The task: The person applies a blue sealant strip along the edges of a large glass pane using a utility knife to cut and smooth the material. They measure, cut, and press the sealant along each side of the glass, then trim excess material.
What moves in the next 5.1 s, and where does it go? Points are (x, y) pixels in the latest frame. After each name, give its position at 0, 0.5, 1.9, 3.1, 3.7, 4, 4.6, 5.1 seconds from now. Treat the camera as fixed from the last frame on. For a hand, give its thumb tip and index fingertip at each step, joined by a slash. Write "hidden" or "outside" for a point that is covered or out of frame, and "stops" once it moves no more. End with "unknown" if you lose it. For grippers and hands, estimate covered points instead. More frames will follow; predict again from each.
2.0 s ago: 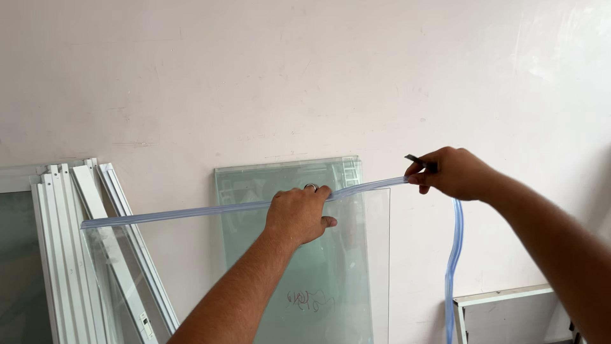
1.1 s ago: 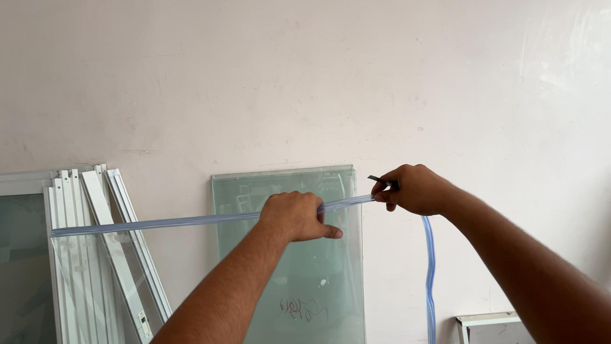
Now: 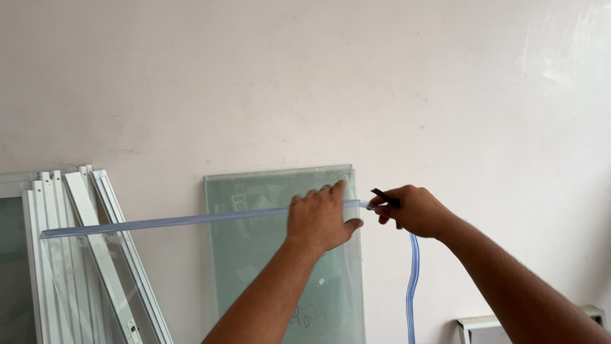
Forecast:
blue sealant strip: (350, 204) (325, 205) (269, 215) (355, 199) (355, 201) (363, 202) (364, 204) (278, 213)
dark utility knife blade: (386, 198) (345, 201) (291, 227) (408, 204) (363, 194) (358, 207) (356, 204) (364, 202)
large clear glass pane: (205, 282) (209, 278) (221, 294) (208, 278) (204, 279) (201, 274) stops
left hand: (362, 226)/(338, 179) (328, 234)/(302, 197) (260, 243)/(247, 207) (345, 201)/(342, 201) (346, 203)/(346, 199) stops
right hand: (377, 209)/(373, 208) (344, 203)/(341, 200) (315, 226)/(292, 205) (410, 216)/(410, 212) (370, 210)/(367, 196) (361, 232)/(365, 233) (362, 231)/(364, 245) (377, 216)/(377, 227)

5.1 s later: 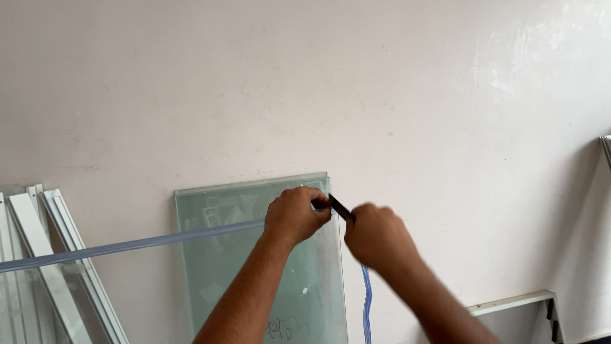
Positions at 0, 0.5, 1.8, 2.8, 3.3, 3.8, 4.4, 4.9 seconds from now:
blue sealant strip: (256, 225) (335, 212) (333, 207) (256, 220) (258, 220) (261, 225) (338, 208) (334, 207)
dark utility knife blade: (341, 208) (331, 202) (338, 189) (334, 200) (335, 201) (341, 208) (335, 197) (334, 197)
large clear glass pane: (174, 293) (165, 298) (173, 300) (177, 293) (173, 296) (173, 296) (170, 289) (183, 285)
right hand: (355, 221)/(355, 233) (345, 210)/(355, 225) (344, 208)/(344, 212) (348, 215)/(351, 211) (347, 210)/(346, 220) (360, 217)/(357, 226) (347, 194)/(351, 208) (348, 196)/(346, 200)

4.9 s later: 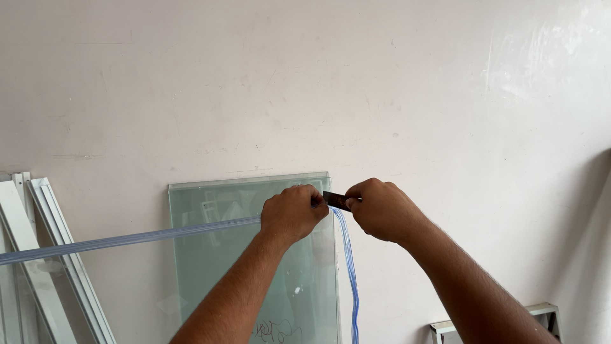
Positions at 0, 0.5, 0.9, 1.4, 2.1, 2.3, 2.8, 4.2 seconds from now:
dark utility knife blade: (337, 201) (330, 199) (328, 200) (339, 198) (345, 203) (345, 205) (367, 182) (343, 203)
left hand: (323, 211)/(318, 211) (323, 209)/(317, 208) (323, 209)/(316, 209) (322, 210)/(316, 208) (327, 213)/(321, 209) (325, 213)/(321, 209) (325, 221)/(317, 208) (320, 235)/(312, 206)
right hand: (352, 201)/(350, 205) (338, 201)/(346, 213) (341, 203)/(349, 218) (333, 219)/(342, 233) (358, 220)/(358, 222) (361, 217)/(359, 219) (368, 199)/(361, 199) (337, 218)/(330, 209)

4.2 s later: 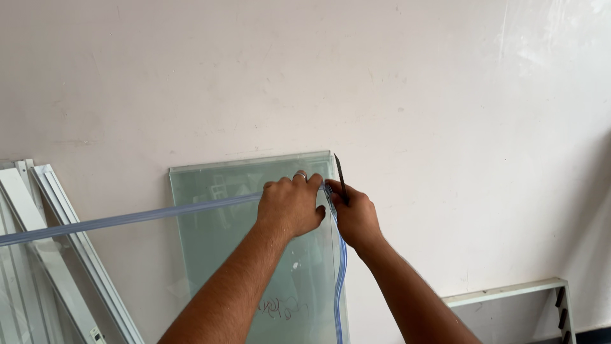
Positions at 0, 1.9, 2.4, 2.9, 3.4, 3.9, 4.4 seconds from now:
blue sealant strip: (327, 191) outside outside outside outside hidden hidden
large clear glass pane: (174, 279) outside outside outside outside outside hidden
left hand: (319, 214)/(310, 185) (60, 288)/(17, 290) outside outside unknown

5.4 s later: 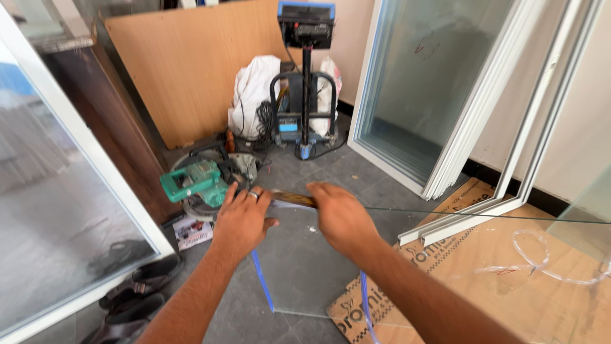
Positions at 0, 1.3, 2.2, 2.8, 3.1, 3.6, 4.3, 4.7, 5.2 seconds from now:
blue sealant strip: (286, 204) (345, 206) (398, 229) (448, 230) (447, 232) (436, 223) (454, 212) (480, 218) (483, 201)
dark utility knife blade: (295, 200) hidden hidden (557, 213) (531, 224) (523, 224) (524, 209) (608, 210) (592, 189)
large clear glass pane: (420, 268) (459, 292) (490, 309) (529, 311) (525, 301) (508, 297) (509, 283) (499, 290) (487, 284)
left hand: (277, 223)/(274, 192) (295, 240)/(288, 207) (382, 255)/(365, 218) (371, 254)/(356, 225) (360, 255)/(352, 238) (358, 236)/(354, 228) (403, 228)/(401, 195) (401, 226)/(387, 211) (426, 232)/(425, 199)
right hand: (328, 207)/(316, 189) (428, 187)/(435, 197) (439, 225)/(441, 229) (576, 241)/(569, 238) (548, 255)/(549, 238) (546, 245)/(553, 244) (529, 236)/(540, 226) (603, 232)/(596, 249) (571, 192)/(577, 190)

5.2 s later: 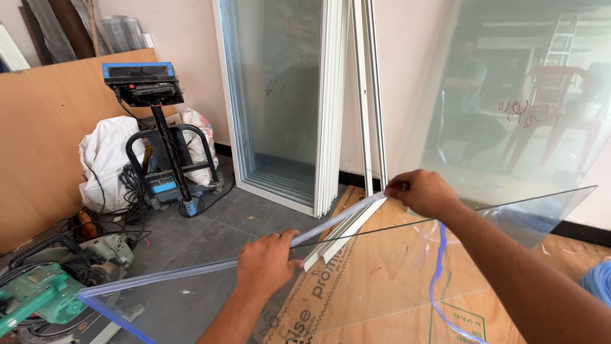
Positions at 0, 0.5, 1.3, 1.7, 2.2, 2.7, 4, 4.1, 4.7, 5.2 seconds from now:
blue sealant strip: (336, 219) (348, 217) (348, 213) (316, 221) (321, 217) (305, 225) (338, 212) (356, 212) (379, 229) (392, 196)
dark utility knife blade: (400, 186) (409, 194) (382, 199) (380, 199) (380, 198) (381, 199) (377, 197) (379, 200) (435, 233) (427, 170)
large clear glass pane: (358, 291) (387, 275) (381, 259) (360, 262) (360, 262) (359, 265) (382, 262) (386, 264) (402, 258) (404, 261)
left hand: (301, 264)/(292, 233) (314, 254)/(302, 232) (322, 243)/(308, 208) (253, 257)/(239, 221) (281, 250)/(272, 218) (226, 264)/(184, 220) (320, 244)/(303, 212) (343, 238)/(325, 212) (347, 233)/(333, 214) (367, 238)/(353, 211)
right hand: (388, 193)/(393, 189) (401, 205)/(404, 203) (398, 208)/(398, 204) (395, 207)/(394, 202) (397, 208)/(396, 204) (397, 210)/(394, 202) (397, 208)/(394, 205) (397, 208)/(395, 206) (445, 241)/(444, 251) (434, 178)/(435, 178)

